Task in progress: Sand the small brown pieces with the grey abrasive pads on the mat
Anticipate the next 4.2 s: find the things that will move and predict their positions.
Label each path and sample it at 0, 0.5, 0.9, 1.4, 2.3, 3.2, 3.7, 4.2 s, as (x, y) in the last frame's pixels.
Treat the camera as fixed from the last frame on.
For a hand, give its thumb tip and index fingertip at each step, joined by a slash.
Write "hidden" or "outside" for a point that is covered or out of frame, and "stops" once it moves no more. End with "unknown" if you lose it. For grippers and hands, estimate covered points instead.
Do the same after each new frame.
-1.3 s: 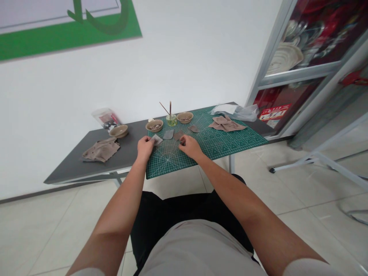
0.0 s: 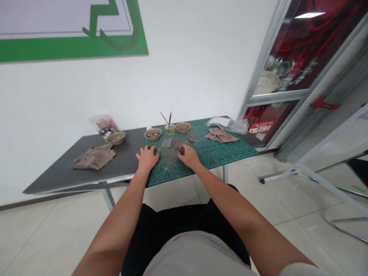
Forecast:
thick wooden-handled brush: (170, 120) (170, 120) (170, 120) (171, 117) (184, 135) (184, 144) stops
small brown piece: (182, 151) (168, 149) (164, 153) (161, 152) (160, 148) (165, 150) stops
left hand: (158, 152)/(157, 151) (169, 153)/(170, 149) (167, 154)/(164, 153) (165, 154)/(163, 153) (163, 149)/(161, 145) (167, 152)/(167, 147) (168, 153)/(168, 149) (169, 154)/(166, 151)
right hand: (179, 153)/(179, 150) (167, 151)/(170, 145) (172, 124)/(179, 117) (168, 116)/(170, 120) (196, 127)/(193, 132) (190, 138)/(187, 143) stops

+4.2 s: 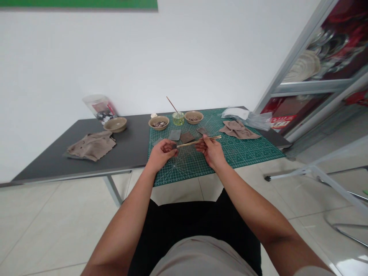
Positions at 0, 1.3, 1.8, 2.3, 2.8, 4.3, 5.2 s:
thick wooden-handled brush: (198, 142) (195, 141) (194, 143) (208, 109) (189, 102) (185, 102) (181, 101)
right hand: (202, 133)/(200, 139) (200, 134)/(198, 140) (199, 134)/(197, 141) (210, 101)/(206, 108) (188, 96)/(188, 103) (183, 96)/(183, 103) (177, 95)/(180, 102)

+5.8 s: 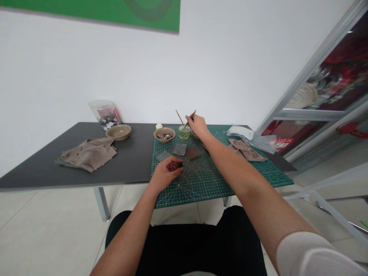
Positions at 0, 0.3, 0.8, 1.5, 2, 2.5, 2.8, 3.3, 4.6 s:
small brown piece: (181, 164) (181, 164) (180, 162) (179, 160) (208, 131) (202, 130) (202, 129) hidden hidden
right hand: (187, 116)/(188, 120) (185, 121)/(186, 123) (185, 133)/(186, 132) (176, 166)/(179, 163) (203, 136)/(203, 133) (198, 134)/(201, 133) (198, 133)/(201, 131) (164, 133)/(162, 132) (159, 136)/(159, 134)

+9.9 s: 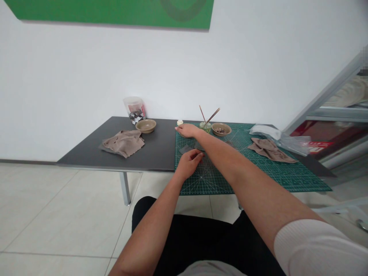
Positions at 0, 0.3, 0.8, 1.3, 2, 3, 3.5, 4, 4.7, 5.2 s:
handful of small brown pieces: hidden hidden (186, 121) (175, 144) (179, 143) (178, 146) (182, 151) stops
left hand: (203, 154)/(203, 159) (202, 153)/(202, 157) (179, 141)/(182, 139) (173, 141)/(181, 142) (178, 140)/(185, 138) (180, 141)/(182, 143) stops
right hand: (174, 128)/(178, 131) (179, 126)/(181, 127) (182, 119)/(183, 124) (171, 144)/(173, 145) (174, 142)/(175, 140) (172, 149)/(175, 141) (181, 129)/(182, 129) (175, 131)/(178, 134) (181, 127)/(183, 127) (183, 125)/(184, 126)

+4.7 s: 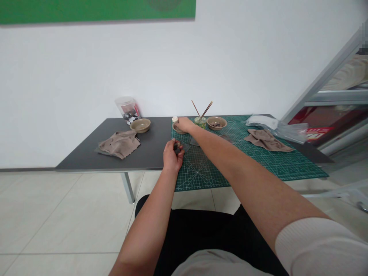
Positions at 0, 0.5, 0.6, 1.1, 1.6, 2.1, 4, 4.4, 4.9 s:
right hand: (176, 124)/(178, 124) (177, 122)/(179, 123) (178, 121)/(179, 122) (175, 123)/(178, 123) (178, 125)/(178, 121) (177, 125)/(178, 120) (172, 148)/(173, 146) (174, 142)/(173, 141) (178, 128)/(178, 125)

